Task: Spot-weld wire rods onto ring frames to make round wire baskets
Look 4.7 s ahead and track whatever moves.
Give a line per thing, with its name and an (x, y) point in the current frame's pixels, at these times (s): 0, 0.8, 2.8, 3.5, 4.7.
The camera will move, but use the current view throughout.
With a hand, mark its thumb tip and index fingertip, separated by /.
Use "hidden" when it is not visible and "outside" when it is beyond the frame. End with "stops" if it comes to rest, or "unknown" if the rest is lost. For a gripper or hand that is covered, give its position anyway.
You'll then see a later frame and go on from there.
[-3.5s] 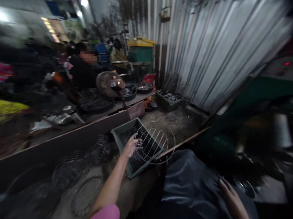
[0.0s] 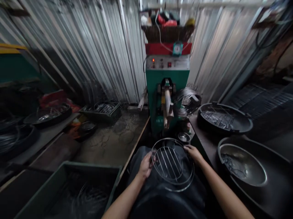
round wire rack with parallel rods: (169, 163) (171, 162) (163, 162) (167, 159) (166, 140)
large wire ring: (173, 165) (173, 161) (164, 154) (169, 152) (166, 134)
left hand: (152, 151)/(155, 152) (151, 151)/(155, 155) (152, 153)/(157, 152) (162, 161)/(158, 156) (161, 137)/(160, 137)
right hand: (183, 146)/(181, 146) (179, 145)/(180, 149) (180, 153)/(180, 151) (181, 150)/(181, 148) (172, 135)/(175, 138)

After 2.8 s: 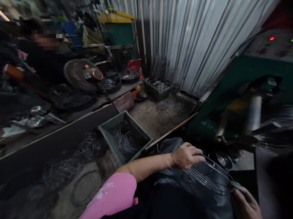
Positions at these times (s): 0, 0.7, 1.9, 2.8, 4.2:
round wire rack with parallel rods: (204, 179) (211, 181) (218, 159) (221, 156) (220, 158)
large wire ring: (210, 172) (217, 176) (221, 153) (224, 150) (227, 152)
left hand: (200, 162)/(206, 166) (205, 178)/(202, 168) (212, 150)/(211, 150) (214, 146)/(212, 147) (214, 148)/(213, 145)
right hand: (232, 189)/(231, 185) (238, 189)/(237, 185) (232, 160)/(232, 166) (236, 158)/(236, 163) (240, 161)/(238, 162)

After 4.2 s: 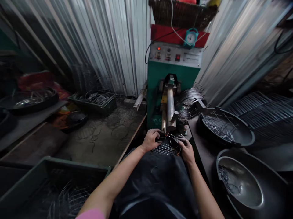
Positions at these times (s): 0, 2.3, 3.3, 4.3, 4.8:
round wire rack with parallel rods: (167, 147) (162, 150) (162, 148) (167, 152) (157, 150)
large wire ring: (168, 139) (165, 142) (164, 141) (169, 144) (157, 141)
small flat brown pad: hidden outside (190, 147) (185, 150) (174, 145)
left hand: (160, 142)/(158, 140) (171, 158)/(168, 149) (170, 157)/(168, 149) (174, 158)/(170, 151) (161, 149)/(156, 145)
right hand: (178, 141)/(177, 142) outside (189, 148)/(190, 146) (180, 151)/(180, 148) (169, 147)/(170, 146)

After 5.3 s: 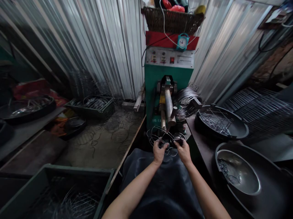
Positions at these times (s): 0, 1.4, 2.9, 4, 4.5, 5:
round wire rack with parallel rods: (165, 145) (163, 145) (164, 144) (164, 144) (173, 149) (164, 146)
large wire ring: (164, 136) (162, 137) (163, 136) (165, 138) (175, 144) (166, 141)
small flat brown pad: (178, 138) (179, 139) (175, 135) (188, 148) (189, 151) (184, 148)
left hand: (167, 143)/(162, 138) (157, 138)/(154, 138) (157, 136)/(156, 138) (172, 151)/(158, 136) unknown
right hand: (174, 141)/(175, 140) (175, 139)/(175, 137) (171, 137)/(171, 136) (185, 148)/(185, 144) (184, 154)/(182, 149) (181, 150)/(182, 148)

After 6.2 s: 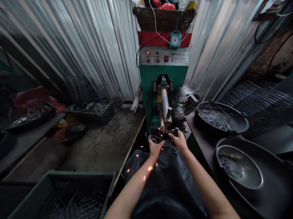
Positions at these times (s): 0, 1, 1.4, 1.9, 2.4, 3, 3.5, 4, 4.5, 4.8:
large wire ring: (163, 134) (161, 136) (162, 135) (162, 137) (166, 137) (163, 134) (164, 136) (167, 138) (162, 134) (163, 133)
small flat brown pad: (174, 131) (175, 133) (174, 131) (186, 142) (179, 137) (174, 133) (188, 138) (185, 140) (173, 132) (173, 130)
left hand: (164, 140)/(152, 136) (156, 140)/(152, 140) (157, 139)/(155, 139) (167, 142)/(158, 140) (161, 142)/(161, 144) (158, 136)/(158, 140) (168, 149)/(161, 142) (174, 147)/(168, 144) (166, 141)/(160, 141) (166, 140)/(160, 141)
right hand: (168, 133)/(171, 133) (170, 135)/(170, 134) (168, 133)/(170, 132) (182, 141)/(182, 140) (173, 140)/(174, 139) (169, 133)/(170, 133) (187, 138)/(186, 137) (181, 142)/(181, 140) (170, 134)/(171, 131) (169, 133)/(170, 130)

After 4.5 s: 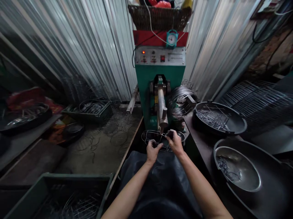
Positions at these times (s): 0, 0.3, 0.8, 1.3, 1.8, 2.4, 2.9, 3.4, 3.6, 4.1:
round wire rack with parallel rods: (159, 141) (159, 140) (151, 142) (157, 141) (159, 143) (157, 146) (157, 145) (156, 145) (156, 145) (158, 143)
large wire ring: (158, 136) (159, 135) (152, 137) (159, 136) (159, 138) (156, 141) (157, 140) (156, 140) (156, 140) (158, 138)
small flat brown pad: (169, 134) (169, 132) (163, 135) (178, 133) (178, 134) (176, 135) (172, 138) (173, 141) (172, 140) (172, 137)
left hand: (162, 143)/(156, 142) (162, 142)/(157, 143) (162, 147)/(158, 145) (161, 144)/(156, 143) (153, 143)/(150, 144) (149, 146)/(147, 147) (150, 145)/(148, 147) (152, 146)/(148, 146) (151, 145)/(148, 147) (151, 143)/(149, 144)
right hand: (166, 136)/(168, 133) (165, 134)/(167, 132) (160, 139)/(162, 134) (177, 131)/(177, 132) (174, 136)/(175, 133) (172, 138)/(172, 136) (167, 141)/(167, 140) (168, 142)/(168, 140) (167, 141)/(168, 139) (169, 138)/(170, 137)

